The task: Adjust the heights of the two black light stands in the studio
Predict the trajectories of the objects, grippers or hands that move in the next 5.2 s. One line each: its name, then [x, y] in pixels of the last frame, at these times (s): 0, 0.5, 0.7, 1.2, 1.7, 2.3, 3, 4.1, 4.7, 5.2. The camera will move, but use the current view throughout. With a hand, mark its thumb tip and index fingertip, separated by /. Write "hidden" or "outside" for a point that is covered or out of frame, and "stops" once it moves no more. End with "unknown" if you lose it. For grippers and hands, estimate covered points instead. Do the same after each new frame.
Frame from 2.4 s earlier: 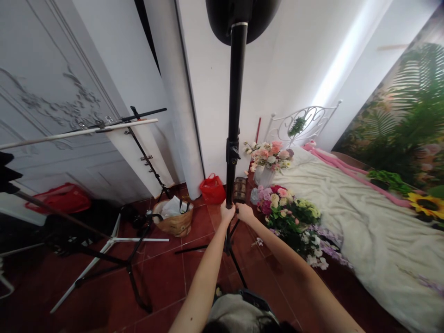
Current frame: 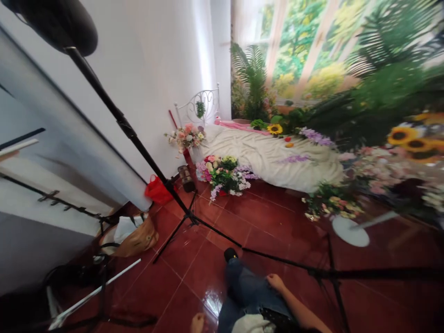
black light stand with LED spotlight: [395, 274] [395, 274] [395, 274] [395, 274] outside outside outside outside outside outside
right hand: [265, 281]/[266, 284] [322, 331]/outside outside outside outside outside outside outside outside unknown

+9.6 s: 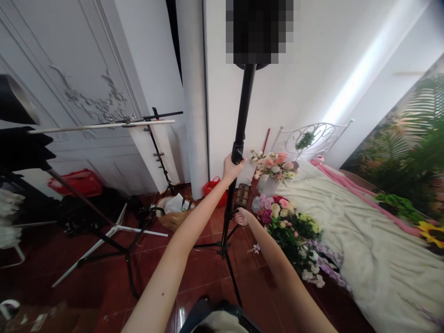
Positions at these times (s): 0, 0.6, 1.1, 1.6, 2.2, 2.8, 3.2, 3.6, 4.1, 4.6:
black light stand with dome lamp: [237, 153] [237, 150] [236, 152] [238, 152] [238, 152] [234, 176] [233, 188] [232, 194] stops
left hand: [247, 158]/[242, 159] [245, 158]/[242, 159] [245, 158]/[242, 158] [245, 158]/[242, 159] [245, 158]/[242, 159] [240, 183]/[237, 183] [239, 194]/[236, 194] [237, 201]/[235, 201] [235, 205]/[233, 204] [234, 205]/[233, 202]
right hand: [236, 210]/[241, 212] [234, 207]/[238, 214] [237, 209]/[238, 215] [239, 213]/[238, 211] [239, 212]/[239, 211] [244, 218]/[244, 219] [249, 225]/[248, 225] [247, 222]/[246, 221] [239, 212]/[238, 207] [238, 212]/[237, 208]

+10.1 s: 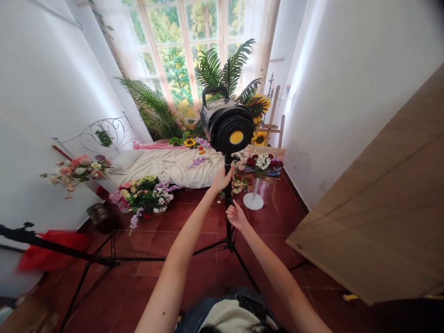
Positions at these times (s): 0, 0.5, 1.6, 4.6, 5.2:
black light stand with LED spotlight: [228, 180] [228, 180] [229, 180] [228, 138] [227, 137]
left hand: [235, 167]/[233, 175] [234, 167]/[232, 176] [233, 170]/[232, 176] [233, 188]/[231, 193] [233, 188]/[232, 193]

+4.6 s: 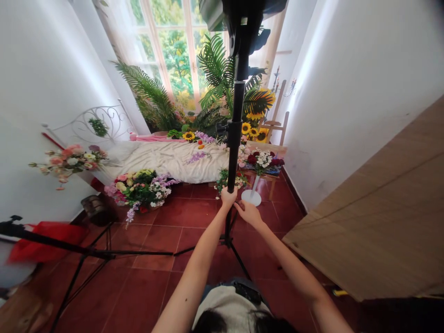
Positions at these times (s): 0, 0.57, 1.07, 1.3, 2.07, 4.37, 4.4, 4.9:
black light stand with LED spotlight: [234, 134] [234, 134] [235, 133] [235, 133] [235, 134] [142, 269] [142, 269] hidden
left hand: [237, 188]/[235, 193] [237, 188]/[236, 193] [237, 188]/[236, 193] [237, 188]/[236, 193] [237, 189]/[236, 193] outside outside unknown
right hand: [235, 204]/[237, 208] [238, 206]/[238, 208] [237, 203]/[235, 209] [238, 203]/[235, 207] [236, 206]/[239, 206] [52, 318]/[62, 317] [46, 322]/[56, 322] [64, 270]/[68, 274]

